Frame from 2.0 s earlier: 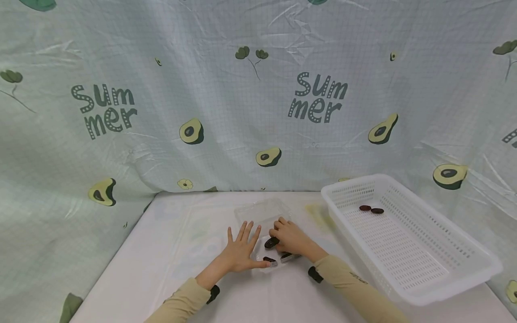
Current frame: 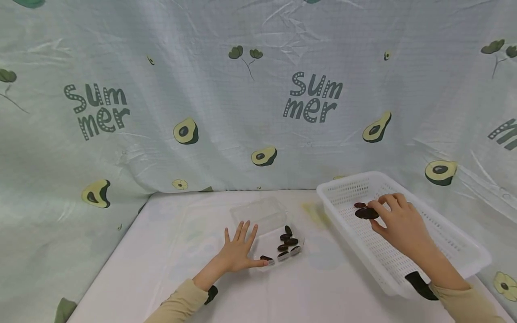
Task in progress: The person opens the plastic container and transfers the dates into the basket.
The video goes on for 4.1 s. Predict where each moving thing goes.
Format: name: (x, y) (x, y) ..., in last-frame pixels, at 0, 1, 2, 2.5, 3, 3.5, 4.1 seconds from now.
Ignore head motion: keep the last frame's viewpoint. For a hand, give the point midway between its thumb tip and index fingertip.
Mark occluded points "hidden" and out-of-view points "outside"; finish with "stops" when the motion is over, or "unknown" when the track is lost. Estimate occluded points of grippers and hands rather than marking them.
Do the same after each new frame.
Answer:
dark brown date: (367, 214) (388, 192) (372, 198) (362, 202) stops
right hand: (368, 212) (390, 192) (373, 198) (375, 199) (364, 198) (354, 198) (329, 209)

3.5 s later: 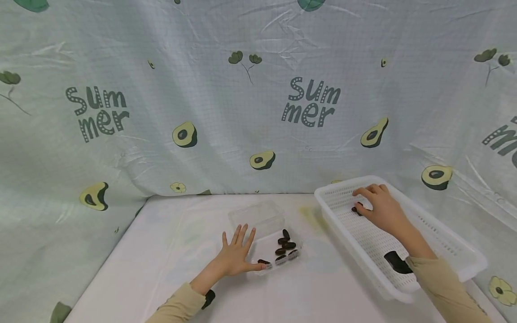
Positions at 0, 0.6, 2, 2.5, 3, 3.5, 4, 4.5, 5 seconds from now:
right hand: (351, 201) (326, 212) (277, 243) (277, 247) (279, 249) (279, 249) (279, 246) (279, 244) (284, 243)

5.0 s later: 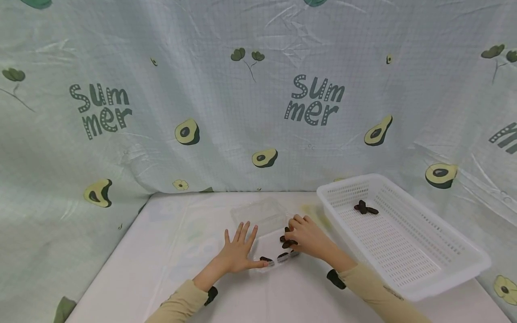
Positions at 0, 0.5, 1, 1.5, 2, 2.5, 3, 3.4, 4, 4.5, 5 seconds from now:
dark brown date: (288, 244) (305, 240) (344, 218) (366, 197) (365, 189) (358, 189) (359, 190) (347, 208) stops
right hand: (286, 243) (305, 238) (342, 219) (367, 198) (365, 190) (359, 190) (359, 191) (359, 190) (357, 192) (352, 197) (346, 202)

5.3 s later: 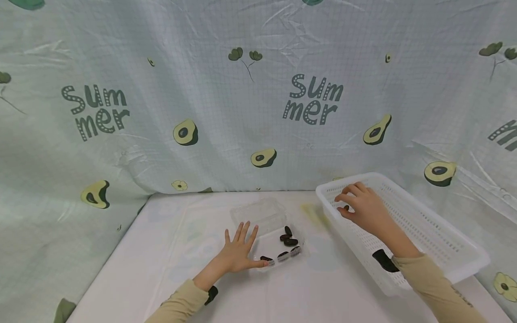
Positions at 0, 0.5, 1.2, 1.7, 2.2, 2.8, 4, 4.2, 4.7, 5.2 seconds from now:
dark brown date: (288, 231) (288, 231) (288, 231) (288, 231) (288, 231) (287, 230) (289, 224) (296, 222) (316, 218) (360, 211)
right hand: (334, 206) (312, 211) (291, 225) (291, 231) (288, 231) (283, 229) (286, 224) (291, 223) (311, 217) (359, 206)

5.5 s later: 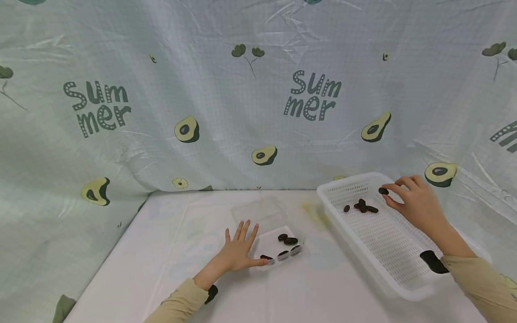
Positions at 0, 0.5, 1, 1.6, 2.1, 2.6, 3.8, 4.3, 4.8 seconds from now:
dark brown date: (384, 191) (390, 181) (388, 178) (381, 180) (367, 216) stops
right hand: (380, 192) (386, 180) (383, 175) (379, 180) (378, 185) (380, 189) (359, 186) (335, 189) (309, 200)

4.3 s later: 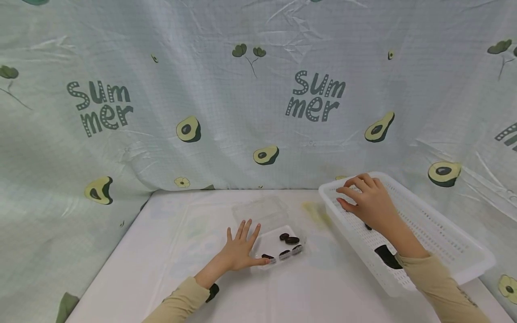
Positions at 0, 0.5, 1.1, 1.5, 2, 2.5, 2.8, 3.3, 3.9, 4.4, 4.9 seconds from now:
dark brown date: (284, 237) (284, 237) (284, 237) (284, 237) (284, 237) (284, 236) (285, 236) (285, 235) (284, 231) (289, 230) (308, 228)
right hand: (335, 195) (308, 206) (286, 219) (284, 226) (283, 231) (280, 236) (281, 237) (282, 237) (281, 231) (287, 229) (306, 226)

